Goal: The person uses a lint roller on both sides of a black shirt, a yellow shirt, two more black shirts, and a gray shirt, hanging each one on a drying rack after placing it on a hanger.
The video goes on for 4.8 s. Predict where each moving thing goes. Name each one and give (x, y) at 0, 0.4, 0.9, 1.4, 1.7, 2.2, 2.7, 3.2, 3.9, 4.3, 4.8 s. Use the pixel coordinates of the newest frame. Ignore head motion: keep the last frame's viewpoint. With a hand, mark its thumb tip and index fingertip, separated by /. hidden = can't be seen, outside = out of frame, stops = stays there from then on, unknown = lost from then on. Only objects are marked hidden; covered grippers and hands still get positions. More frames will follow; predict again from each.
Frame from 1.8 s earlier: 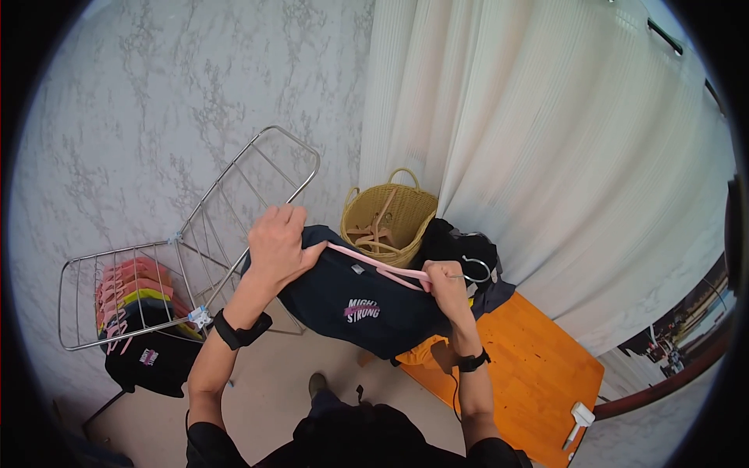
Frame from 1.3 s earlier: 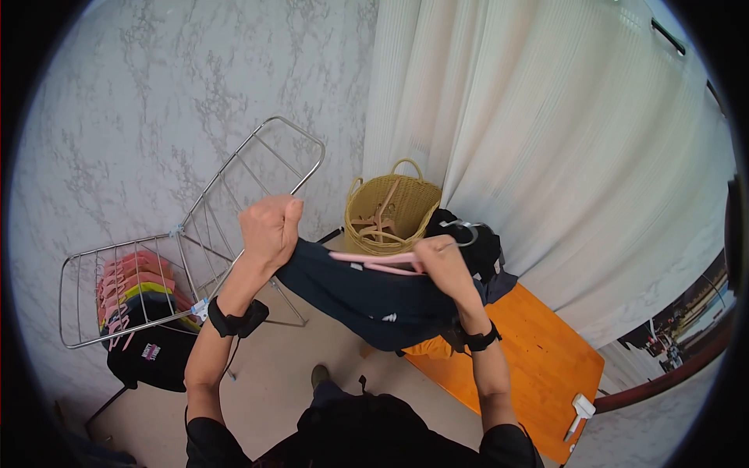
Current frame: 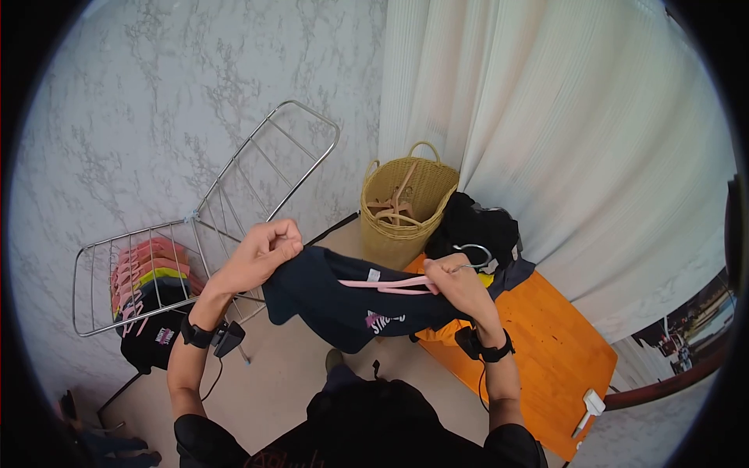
dark printed T-shirt: (351, 309) (378, 314) (373, 316) (371, 329) (364, 329) (338, 325) (327, 309) (327, 313) (339, 312) (352, 312) (344, 323)
pink hanger: (404, 283) (406, 269) (401, 276) (397, 278) (390, 284) (345, 262) (297, 239) (321, 237) (324, 258) (348, 258) (364, 258)
left hand: (308, 254)/(296, 263) (336, 271)/(322, 263) (323, 288)/(308, 278) (306, 301)/(302, 296) (294, 299)/(291, 294) (254, 288)/(242, 290) (201, 279)/(191, 286) (217, 277)/(210, 279) (223, 292)/(213, 293) (236, 291)/(226, 292) (257, 276)/(255, 276)
right hand: (427, 261)/(439, 284) (419, 243)/(431, 274) (413, 250)/(428, 282) (438, 289)/(430, 285) (433, 293)/(432, 295) (436, 302)/(439, 261) (437, 272)/(434, 269) (423, 270)/(436, 232) (433, 262)/(441, 273) (435, 264)/(458, 274) (444, 277)/(450, 281)

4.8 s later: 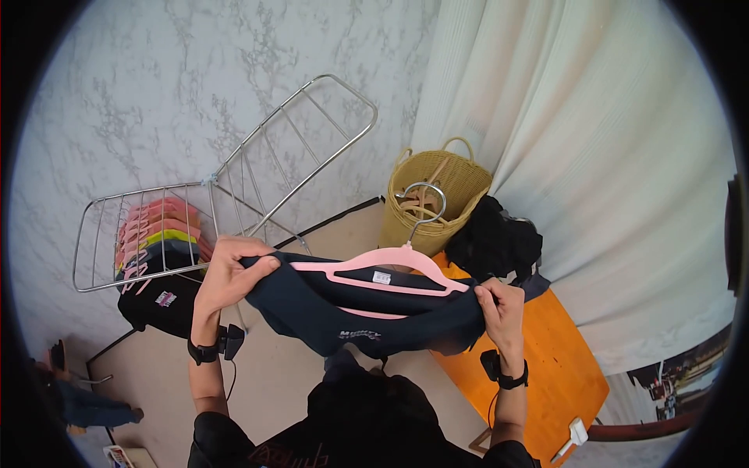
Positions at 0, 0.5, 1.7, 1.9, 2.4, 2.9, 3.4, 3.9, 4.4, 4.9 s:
dark printed T-shirt: (363, 324) (379, 311) (344, 341) (341, 368) (262, 390) (191, 361) (162, 313) (172, 311) (180, 304) (180, 304)
pink hanger: (396, 257) (411, 258) (381, 312) (362, 335) (254, 356) (140, 323) (128, 295) (135, 288) stops
left hand: (274, 261)/(272, 260) (262, 261)/(255, 251) (354, 319)/(335, 315) (334, 344)/(312, 339) (230, 364)/(217, 365) (130, 331)/(130, 337) (119, 300)/(116, 304) (125, 296)/(121, 291) (183, 333)/(179, 324) (305, 353)/(310, 341)
right hand: (473, 289)/(478, 294) (489, 289)/(496, 295) (434, 289)/(418, 261) (409, 298)/(403, 286) (242, 340)/(253, 336) (259, 358)/(263, 356) (312, 410)/(318, 413) (295, 396)/(300, 400) (304, 428)/(305, 435) (357, 456)/(355, 460)

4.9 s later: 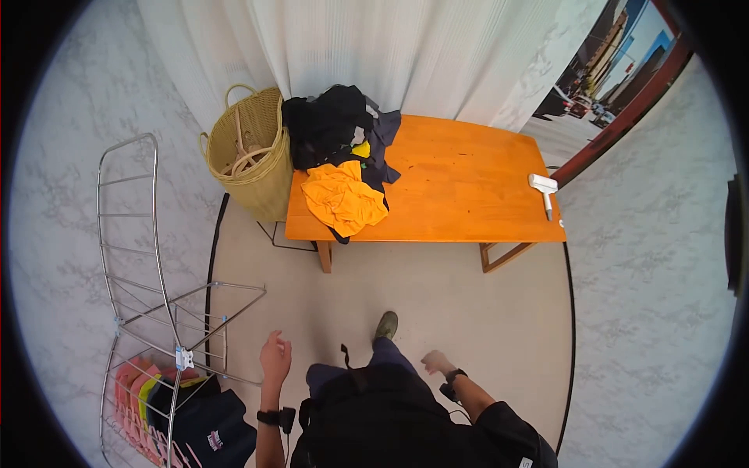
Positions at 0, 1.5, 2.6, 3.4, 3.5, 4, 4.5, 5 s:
yellow T-shirt: (343, 198) (467, 124) (454, 198) (452, 204) (455, 205) (516, 187) (473, 184) (465, 193)
left hand: (288, 343)/(280, 331) (495, 56)/(492, 74) (430, 196)/(420, 182) (415, 149)/(402, 140) (419, 150)/(408, 146) (468, 118)/(462, 115) (435, 104)/(430, 103) (448, 198)/(439, 177)
right hand: (420, 363)/(423, 367) (491, 107)/(484, 99) (491, 206)/(496, 190) (502, 169)/(504, 160) (505, 174)/(506, 168) (585, 178)/(589, 177) (532, 145)/(534, 145) (500, 203)/(507, 190)

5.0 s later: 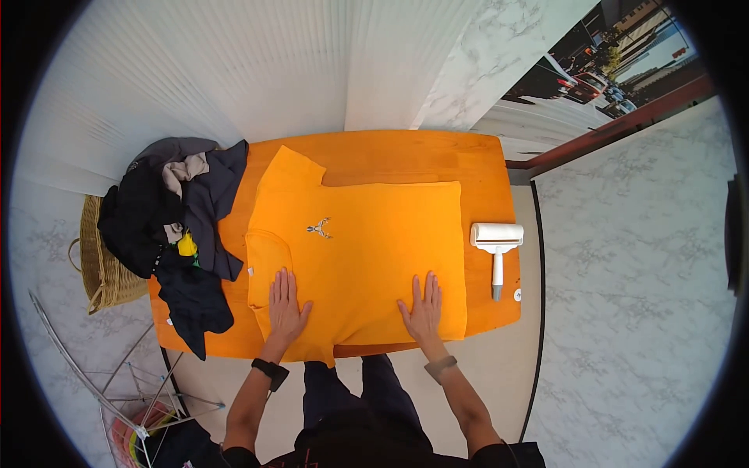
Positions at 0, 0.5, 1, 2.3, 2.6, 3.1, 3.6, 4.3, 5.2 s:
white lint roller: (496, 242) (496, 242) (502, 236) (295, 187) (308, 180) (366, 206) (454, 210) (234, 247) (489, 257)
left hand: (308, 300)/(290, 271) (311, 298)/(287, 271) (285, 263)/(261, 236) unknown
right hand: (401, 298)/(417, 275) (455, 279)/(480, 264) (490, 264)/(497, 269) (298, 217)/(312, 219) (319, 212)/(335, 213) (397, 212)/(403, 206) (483, 219)/(483, 216) (259, 244)/(269, 235) (509, 264)/(512, 259)

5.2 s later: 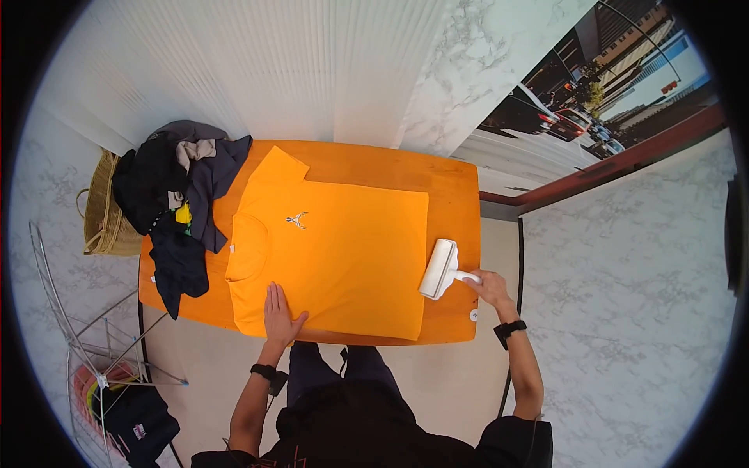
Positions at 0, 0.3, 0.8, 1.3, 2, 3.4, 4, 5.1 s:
white lint roller: (444, 270) (370, 273) (225, 267) (334, 283) (463, 255) (456, 246) (461, 245) (246, 288)
left hand: (304, 314)/(277, 286) (297, 330)/(277, 305) (299, 348)/(285, 323) (265, 309)/(249, 286) (287, 302)/(268, 278) unknown
right hand: (463, 280)/(468, 277) (396, 280)/(403, 277) (246, 270)/(258, 264) (359, 289)/(370, 285) (467, 281)/(470, 280) (384, 330)/(397, 307) (456, 267)/(465, 267) (263, 295)/(275, 291)

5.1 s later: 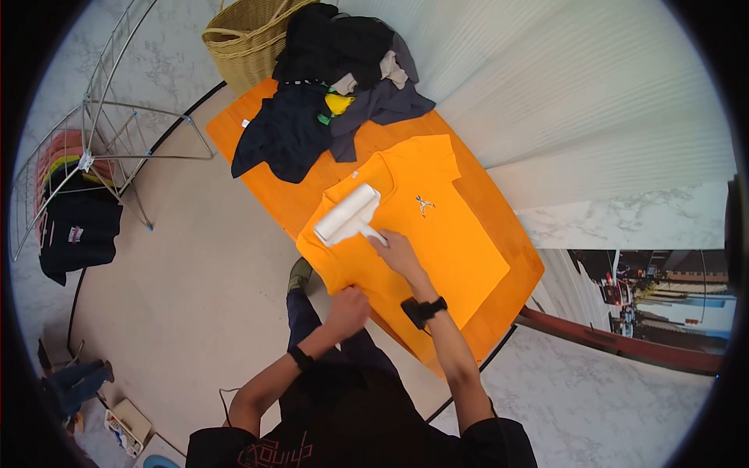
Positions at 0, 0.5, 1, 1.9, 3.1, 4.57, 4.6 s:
yellow T-shirt: (410, 243) (410, 243) (410, 243) (410, 243) (420, 232) (429, 237) (429, 237)
white lint roller: (351, 218) (412, 301) (453, 348) (520, 294) stops
left hand: (367, 310)/(367, 300) (347, 264)/(342, 233) (346, 264)/(343, 232) (441, 192)/(449, 170) (368, 223)/(374, 195) (340, 249)/(334, 217) (339, 250)/(333, 217)
right hand: (369, 238)/(375, 242) (427, 320)/(429, 321) (463, 365)/(464, 365) (483, 254)/(504, 249) (447, 337)/(445, 342) (493, 321)/(512, 325) (495, 321)/(513, 325)

